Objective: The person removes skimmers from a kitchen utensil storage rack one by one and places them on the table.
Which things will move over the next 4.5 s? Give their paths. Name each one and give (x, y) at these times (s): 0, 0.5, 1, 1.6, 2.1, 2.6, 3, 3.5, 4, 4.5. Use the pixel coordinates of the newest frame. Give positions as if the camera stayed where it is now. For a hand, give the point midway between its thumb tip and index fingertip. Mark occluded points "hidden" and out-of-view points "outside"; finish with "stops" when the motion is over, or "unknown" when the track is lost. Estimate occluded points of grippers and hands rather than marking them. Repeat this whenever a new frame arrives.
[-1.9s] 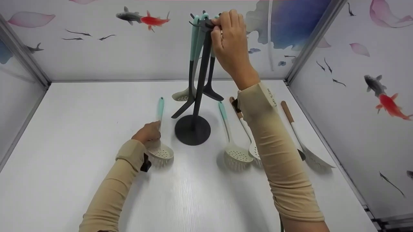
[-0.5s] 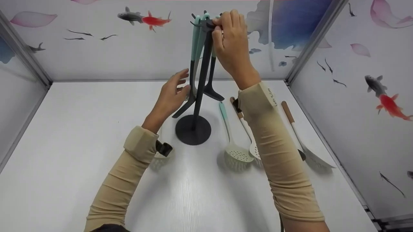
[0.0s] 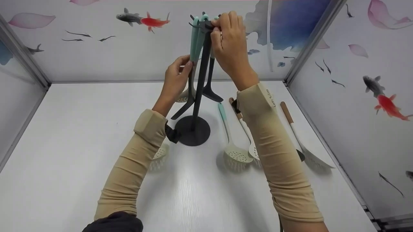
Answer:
black skimmer with teal handle: (191, 72) (188, 73) (184, 73) (156, 78) (122, 94) (121, 114) (125, 120) (126, 126) (130, 130) (130, 131)
left hand: (196, 61) (195, 63) (190, 59) (161, 63) (128, 77) (126, 96) (128, 103) (136, 115) (139, 130) (139, 131)

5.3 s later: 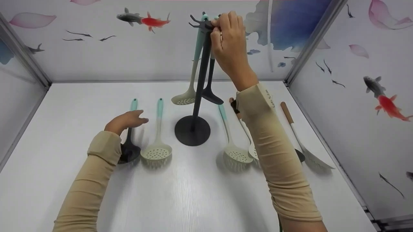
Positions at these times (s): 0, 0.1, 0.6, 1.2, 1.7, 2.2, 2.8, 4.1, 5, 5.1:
beige skimmer with teal handle: (195, 67) (195, 67) (195, 67) (195, 67) (192, 68) (192, 67) (188, 64) (107, 90) (91, 119) (92, 120)
left hand: (150, 116) (154, 111) (188, 77) (203, 49) (202, 52) (201, 51) (198, 48) (112, 69) (93, 96) (94, 96)

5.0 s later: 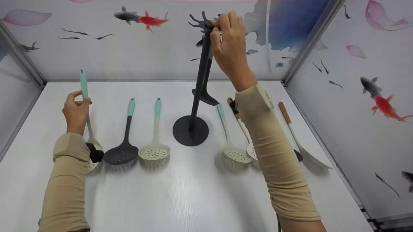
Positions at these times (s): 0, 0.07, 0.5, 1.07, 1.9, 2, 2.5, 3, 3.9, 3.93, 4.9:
beige skimmer with teal handle: (88, 119) (89, 120) (90, 125) (96, 132) (93, 134) stops
black skimmer with teal handle: (208, 70) (208, 70) (208, 70) (208, 70) (208, 70) (208, 70) (208, 70) (191, 71) (187, 71) (187, 71) (178, 71)
black utensil rack: (199, 83) (199, 83) (199, 83) (199, 83) (200, 83) (199, 83) (199, 83) (191, 85) (195, 86) stops
left hand: (90, 95) (90, 96) (103, 109) (110, 132) unknown
right hand: (218, 30) (217, 30) (218, 30) (217, 30) (217, 31) (217, 31) (214, 31) (207, 30) (202, 32) stops

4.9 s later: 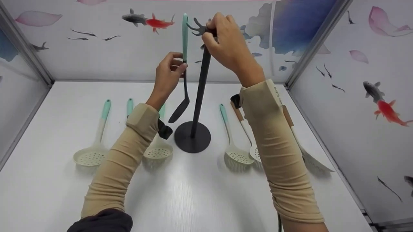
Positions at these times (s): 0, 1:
black skimmer with teal handle: (185, 72) (113, 80)
left hand: (189, 62) (120, 65)

